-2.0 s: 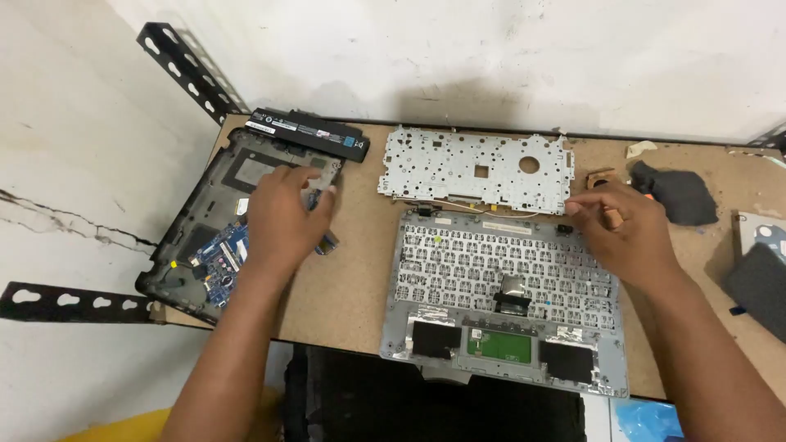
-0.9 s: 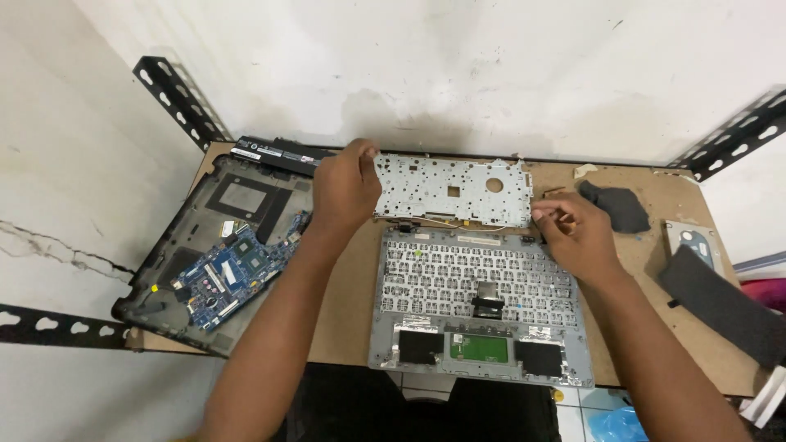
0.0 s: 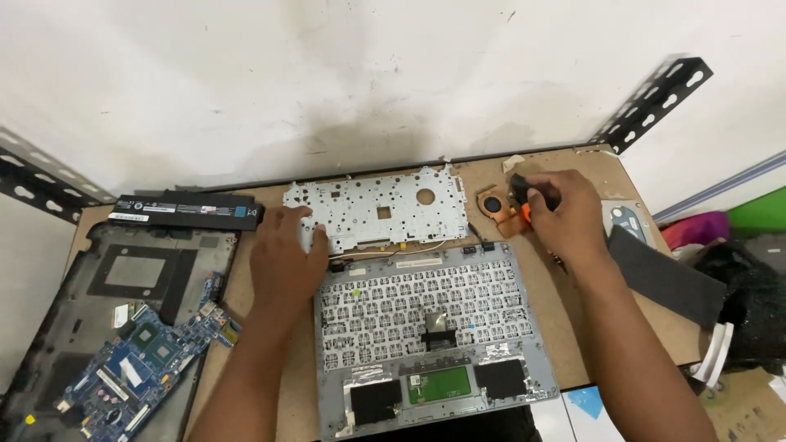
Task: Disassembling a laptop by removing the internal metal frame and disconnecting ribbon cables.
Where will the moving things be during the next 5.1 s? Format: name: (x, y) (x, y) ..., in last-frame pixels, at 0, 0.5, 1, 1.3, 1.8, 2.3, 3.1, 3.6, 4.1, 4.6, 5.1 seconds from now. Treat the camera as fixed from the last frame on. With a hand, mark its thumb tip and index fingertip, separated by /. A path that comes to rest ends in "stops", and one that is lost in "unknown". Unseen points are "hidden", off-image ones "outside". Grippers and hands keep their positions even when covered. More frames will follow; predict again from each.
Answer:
perforated silver metal plate: (376, 210) (376, 210) (376, 210) (376, 210) (376, 210) (376, 210) (371, 210) (368, 206) (369, 183) (377, 174) (373, 173)
long dark gray foam sheet: (666, 277) (666, 277) (624, 271) (630, 267) (669, 231) (483, 189) (443, 191) (449, 192) (455, 178) (458, 164) (452, 161)
left hand: (318, 230)/(310, 217) (311, 226)/(305, 215) (308, 226)/(301, 215) (310, 227)/(303, 215) (311, 227)/(302, 215) (310, 228)/(302, 217) (328, 230)/(275, 198) (318, 223)/(272, 194) (303, 213)/(260, 186) (302, 217)/(264, 187) (301, 215)/(258, 183)
right hand: (534, 190)/(528, 177) (548, 183)/(550, 170) (604, 279)/(642, 254) (629, 276)/(635, 259) (719, 228)/(711, 224) (502, 187)/(538, 198) (453, 195)/(462, 185) (456, 198)/(464, 182) (460, 188)/(467, 173) (468, 186)/(479, 174) (461, 182)/(472, 171)

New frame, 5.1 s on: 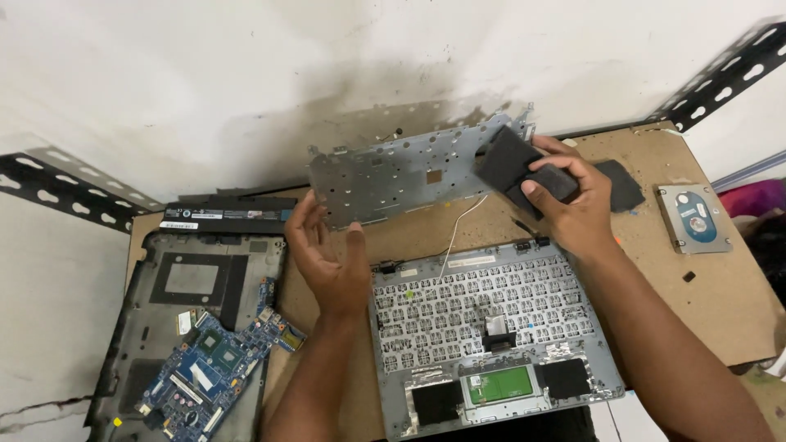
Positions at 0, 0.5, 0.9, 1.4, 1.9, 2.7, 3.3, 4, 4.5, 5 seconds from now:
perforated silver metal plate: (418, 172) (427, 174) (423, 182) (422, 192) (423, 198) stops
long dark gray foam sheet: (522, 171) (519, 175) (518, 177) (519, 179) (522, 177) (513, 184) (530, 201) (524, 198) (494, 215) (541, 195)
left hand: (352, 225)/(308, 195) (354, 224)/(305, 192) (342, 221)/(319, 192) (349, 224)/(339, 218) (344, 219)/(337, 220) (334, 212)/(335, 218) (335, 216)/(338, 224) (333, 216)/(338, 228) (315, 219)/(337, 228) (310, 221)/(335, 222)
right hand: (516, 181)/(527, 168) (518, 187)/(528, 172) (519, 187)/(529, 175) (520, 186)/(531, 176) (525, 183)/(534, 171) (524, 183)/(539, 180) (525, 188)/(520, 194) (514, 200)/(516, 170) (488, 217)/(487, 197) (531, 201)/(541, 181)

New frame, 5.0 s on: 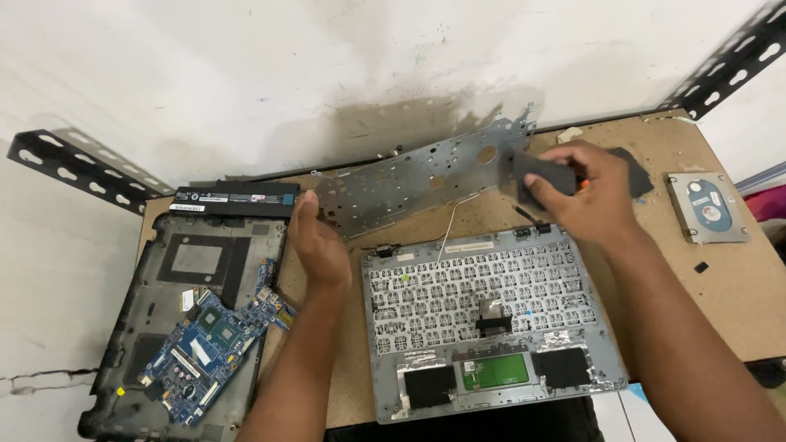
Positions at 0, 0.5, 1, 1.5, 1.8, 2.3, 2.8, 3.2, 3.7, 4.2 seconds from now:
long dark gray foam sheet: (540, 177) (528, 179) (544, 166) (545, 171) (539, 171) (545, 165) (546, 160) (520, 161) (521, 161) (502, 167)
left hand: (307, 199)/(331, 201) (305, 198)/(331, 192) (311, 193)/(331, 209) (320, 190)/(343, 214) (328, 191)/(344, 219) (349, 190)/(356, 214) (369, 197)/(368, 201) (366, 195)/(362, 202) (361, 190)/(353, 191) (338, 182)/(353, 192)
right hand: (530, 183)/(540, 162) (525, 185)/(529, 173) (542, 167)/(549, 152) (537, 166)/(551, 159) (534, 164)/(550, 156) (538, 160)/(555, 149) (542, 157)/(564, 131) (518, 172)/(531, 143) (525, 169)/(542, 141) (510, 175)/(517, 149)

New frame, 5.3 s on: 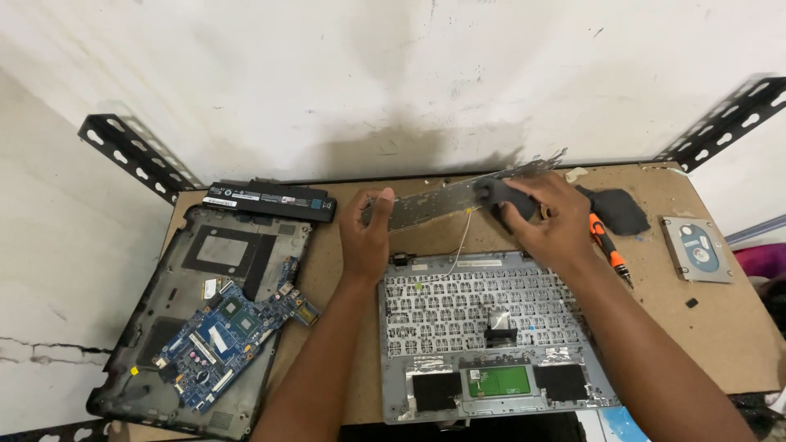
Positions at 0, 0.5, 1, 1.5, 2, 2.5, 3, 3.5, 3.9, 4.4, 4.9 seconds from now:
long dark gray foam sheet: (505, 200) (505, 205) (450, 208) (407, 217) (398, 219) (397, 218) (410, 216) (453, 212) (413, 211) (418, 209) (505, 181)
left hand: (385, 189)/(394, 202) (386, 188)/(394, 216) (379, 194)/(380, 194) (380, 179)/(383, 231) (381, 188)/(377, 236) (384, 189)/(385, 226) (385, 196)/(393, 213) (386, 194)/(371, 188) (383, 189)/(388, 224) (384, 188)/(389, 219) (379, 195)/(388, 199)
right hand: (503, 199)/(502, 180) (505, 207)/(497, 188) (459, 215)/(452, 203) (417, 224)/(410, 216) (398, 229)/(391, 221) (391, 226)/(386, 219) (421, 239)/(418, 232) (462, 224)/(457, 209) (421, 221)/(416, 208) (420, 213)/(410, 201) (513, 183)/(516, 173)

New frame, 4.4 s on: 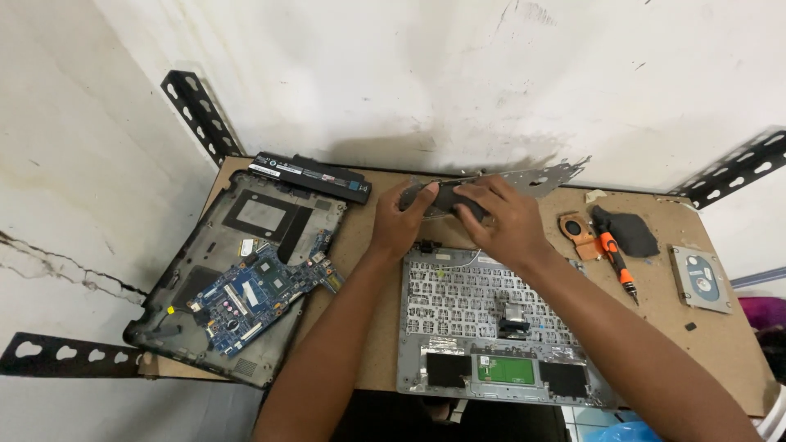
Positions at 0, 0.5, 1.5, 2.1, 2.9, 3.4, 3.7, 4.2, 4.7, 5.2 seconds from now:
long dark gray foam sheet: (457, 200) (536, 189) (513, 195) (469, 203) (501, 201) (537, 192) (498, 204) (549, 191) (558, 189) (566, 191)
left hand: (436, 173)/(433, 203) (424, 182)/(428, 188) (434, 183)/(413, 180) (446, 185)/(429, 180) (432, 191)/(423, 187) (434, 189)/(436, 194) (440, 188)/(436, 206) (427, 189)/(434, 192) (426, 183)/(427, 192) (423, 178)/(420, 195)
right hand: (457, 204)/(451, 191) (543, 191)/(547, 182) (519, 208)/(520, 189) (474, 212)/(464, 196) (504, 203)/(498, 187) (542, 196)/(547, 179) (503, 206)/(502, 189) (561, 191)/(572, 182) (560, 193)/(571, 184) (576, 190)/(582, 184)

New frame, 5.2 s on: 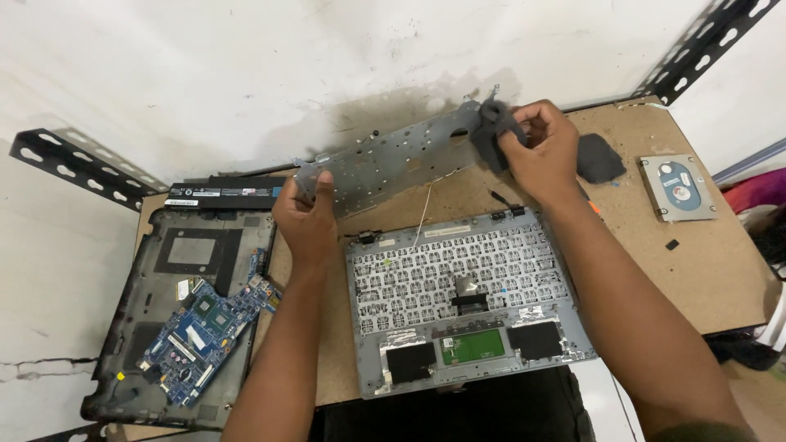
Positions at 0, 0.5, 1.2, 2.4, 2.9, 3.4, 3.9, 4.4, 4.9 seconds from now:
perforated silver metal plate: (394, 160) (397, 162) (401, 165) (402, 163) (403, 165) (403, 167) (405, 168) (406, 170) (412, 161)
long dark gray foam sheet: (495, 134) (521, 128) (516, 132) (542, 115) (536, 109) (522, 115) (515, 130) (519, 131) (523, 130)
left hand: (321, 171)/(327, 190) (327, 175)/(324, 200) (328, 176)/(330, 193) (341, 182)/(332, 179) (334, 184)/(331, 183) (333, 184)/(331, 181) (333, 185)/(330, 186) (339, 185)/(334, 192) (339, 181)/(330, 184)
right hand: (505, 130)/(510, 121) (525, 114)/(521, 88) (500, 134)/(508, 105) (524, 130)/(544, 84) (518, 110)/(557, 65) (506, 121)/(550, 64) (509, 127)/(511, 113) (510, 131)/(513, 125) (522, 124)/(522, 119)

